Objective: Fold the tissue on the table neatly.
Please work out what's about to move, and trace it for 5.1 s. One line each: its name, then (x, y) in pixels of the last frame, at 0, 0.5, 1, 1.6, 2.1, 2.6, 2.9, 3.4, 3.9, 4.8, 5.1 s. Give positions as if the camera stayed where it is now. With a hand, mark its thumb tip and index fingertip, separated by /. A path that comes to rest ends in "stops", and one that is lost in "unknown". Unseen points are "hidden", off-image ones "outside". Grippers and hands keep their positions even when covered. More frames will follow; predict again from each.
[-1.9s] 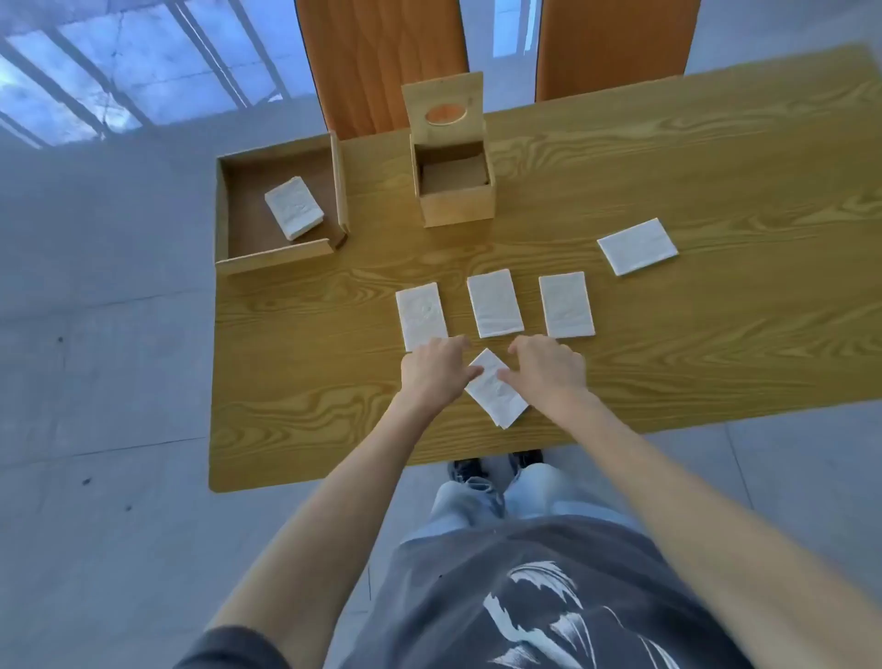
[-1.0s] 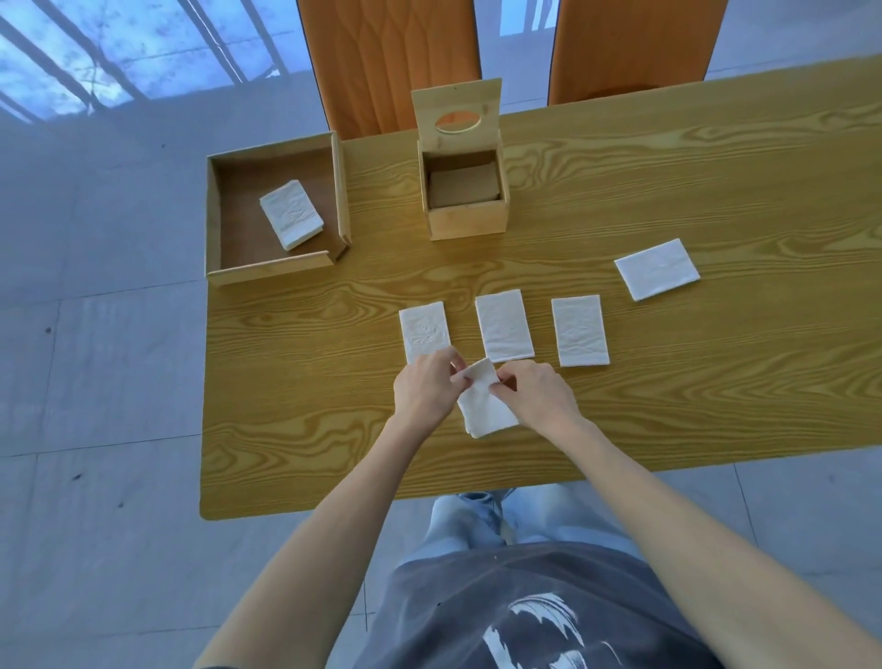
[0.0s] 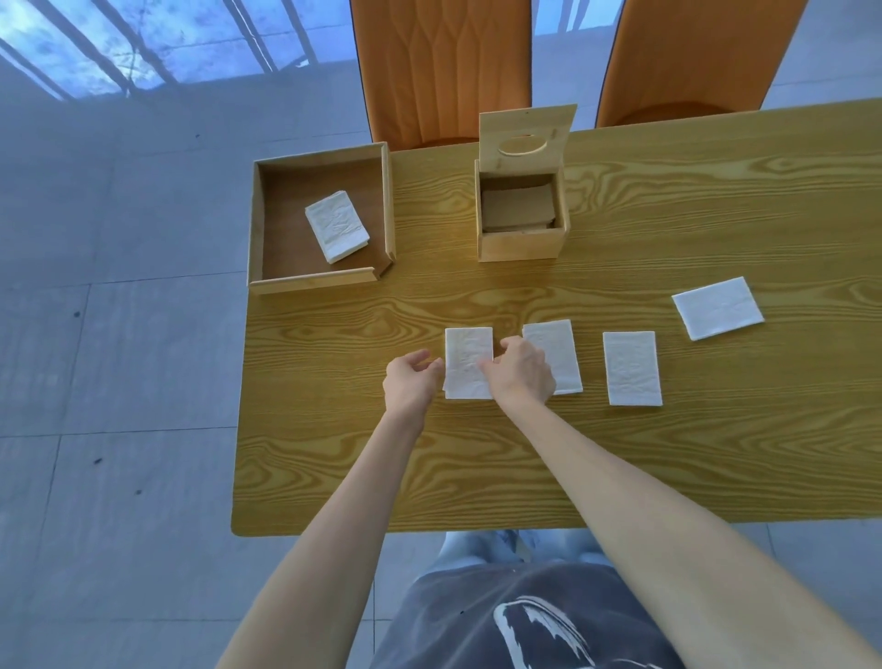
folded white tissue: (469, 363) (472, 370) (501, 365) (498, 367) (498, 373) hidden hidden hidden hidden hidden hidden
folded white tissue: (553, 356) (553, 356) (553, 356) (545, 354) (520, 354) (504, 364) (507, 367) (540, 366) (545, 367) hidden hidden
folded white tissue: (633, 368) (633, 368) (633, 368) (633, 368) (633, 368) (633, 368) (633, 368) (630, 365) (618, 367) (548, 362) (544, 369)
left hand: (441, 359)/(425, 354) (462, 368)/(447, 363) (490, 369)/(475, 362) (477, 364)/(468, 362) (478, 371)/(479, 367) (487, 370)/(478, 366) (490, 372)/(480, 366) (523, 369)/(512, 360) (529, 374)/(514, 359) (528, 363)/(519, 362) (526, 362)/(516, 360)
right hand: (486, 356)/(502, 353) (483, 362)/(493, 358) (521, 358)/(526, 353) (563, 358)/(578, 353) (538, 357)/(544, 353) (523, 365)/(535, 368) (525, 365)/(542, 364) (625, 359)/(645, 350) (640, 364)/(654, 363) (569, 364)/(580, 346) (566, 367)/(578, 360)

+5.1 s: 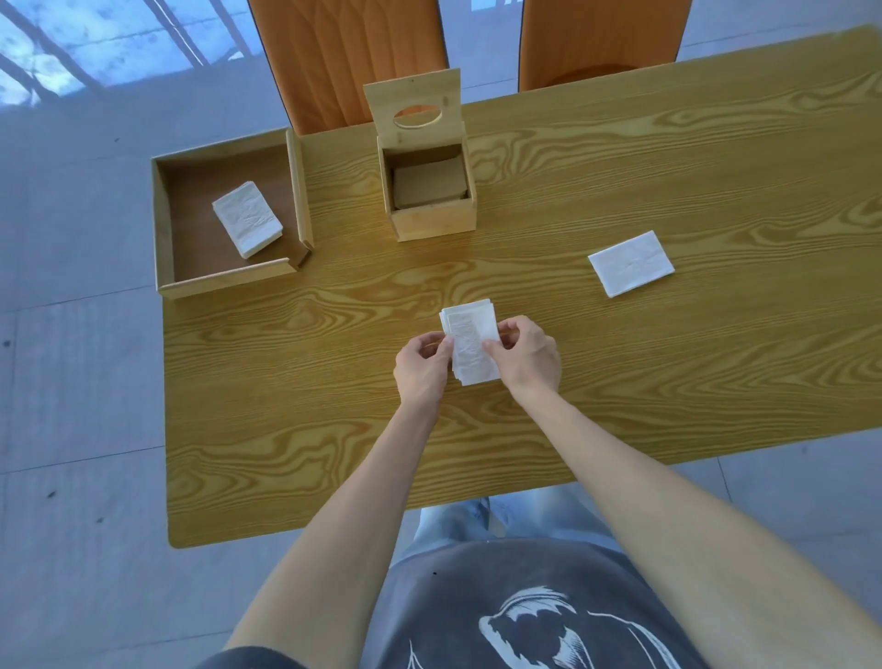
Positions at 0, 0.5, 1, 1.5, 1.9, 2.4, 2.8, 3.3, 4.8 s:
folded white tissue: (631, 263) (631, 263) (622, 265) (624, 276) (562, 278) (484, 336) (485, 343) (477, 330) (482, 354)
left hand: (450, 337)/(443, 337) (460, 340)/(444, 334) (459, 332)/(446, 332) (459, 335)/(446, 335) (459, 334)/(449, 336) (453, 338)/(448, 337) (454, 325)/(450, 335) (469, 344)/(460, 332) (463, 374)/(473, 348)
right hand: (490, 337)/(502, 330) (530, 307)/(533, 300) (641, 274)/(614, 239) (635, 258)/(621, 257) (562, 260)/(561, 262) (488, 319)/(493, 315) (490, 327)/(504, 314) (481, 331)/(486, 325) (525, 364)/(489, 324)

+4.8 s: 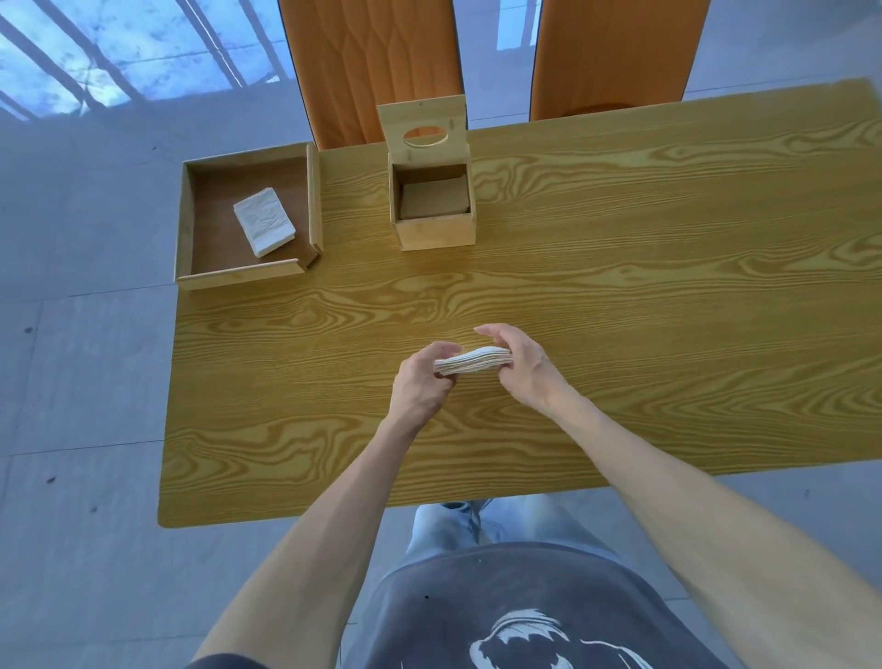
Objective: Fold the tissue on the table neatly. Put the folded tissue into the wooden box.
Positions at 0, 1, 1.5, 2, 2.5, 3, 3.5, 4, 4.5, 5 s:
folded white tissue: (473, 360) (464, 325) (425, 188) (426, 190) (435, 186) (431, 187) (427, 188) (425, 181) (412, 174) (412, 174)
left hand: (452, 378)/(464, 353) (442, 328)/(431, 318) (403, 197)/(395, 183) (399, 197)/(397, 183) (407, 171)/(400, 179) (403, 168)/(397, 183) (400, 164)/(398, 161) (406, 165)/(402, 172) (355, 165)/(354, 169) (235, 200)/(221, 203)
right hand: (513, 372)/(482, 332) (493, 321)/(483, 310) (464, 184)/(459, 170) (455, 187)/(452, 176) (457, 163)/(460, 163) (448, 161)/(449, 162) (454, 151)/(462, 184) (452, 167)/(462, 194) (418, 157)/(432, 173) (258, 190)/(265, 185)

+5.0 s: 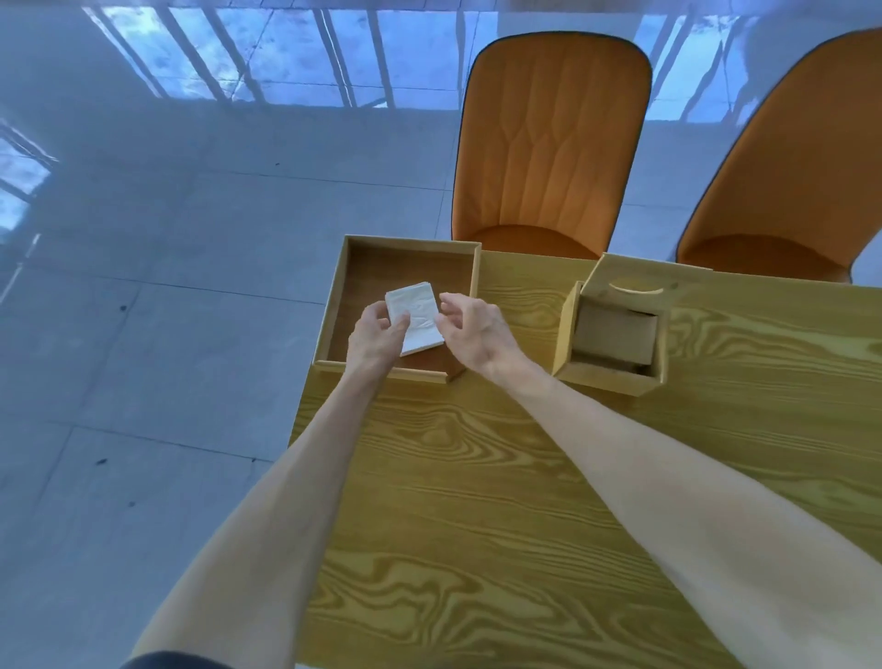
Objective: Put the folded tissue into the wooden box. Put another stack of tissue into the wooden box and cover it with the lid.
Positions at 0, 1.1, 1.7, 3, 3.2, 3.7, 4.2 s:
stack of white tissues: (415, 317) (413, 318) (440, 291) (619, 339) (622, 337) stops
left hand: (407, 310)/(384, 302) (411, 322)/(393, 319) (441, 303)/(426, 306) (592, 310)/(579, 311) (594, 307)/(583, 310) (583, 238)/(586, 260) (613, 260)/(589, 277)
right hand: (442, 315)/(442, 303) (426, 325)/(423, 325) (449, 307)/(449, 312) (659, 326)/(655, 339) (659, 329)/(673, 321) (738, 260)/(707, 284) (707, 274)/(688, 292)

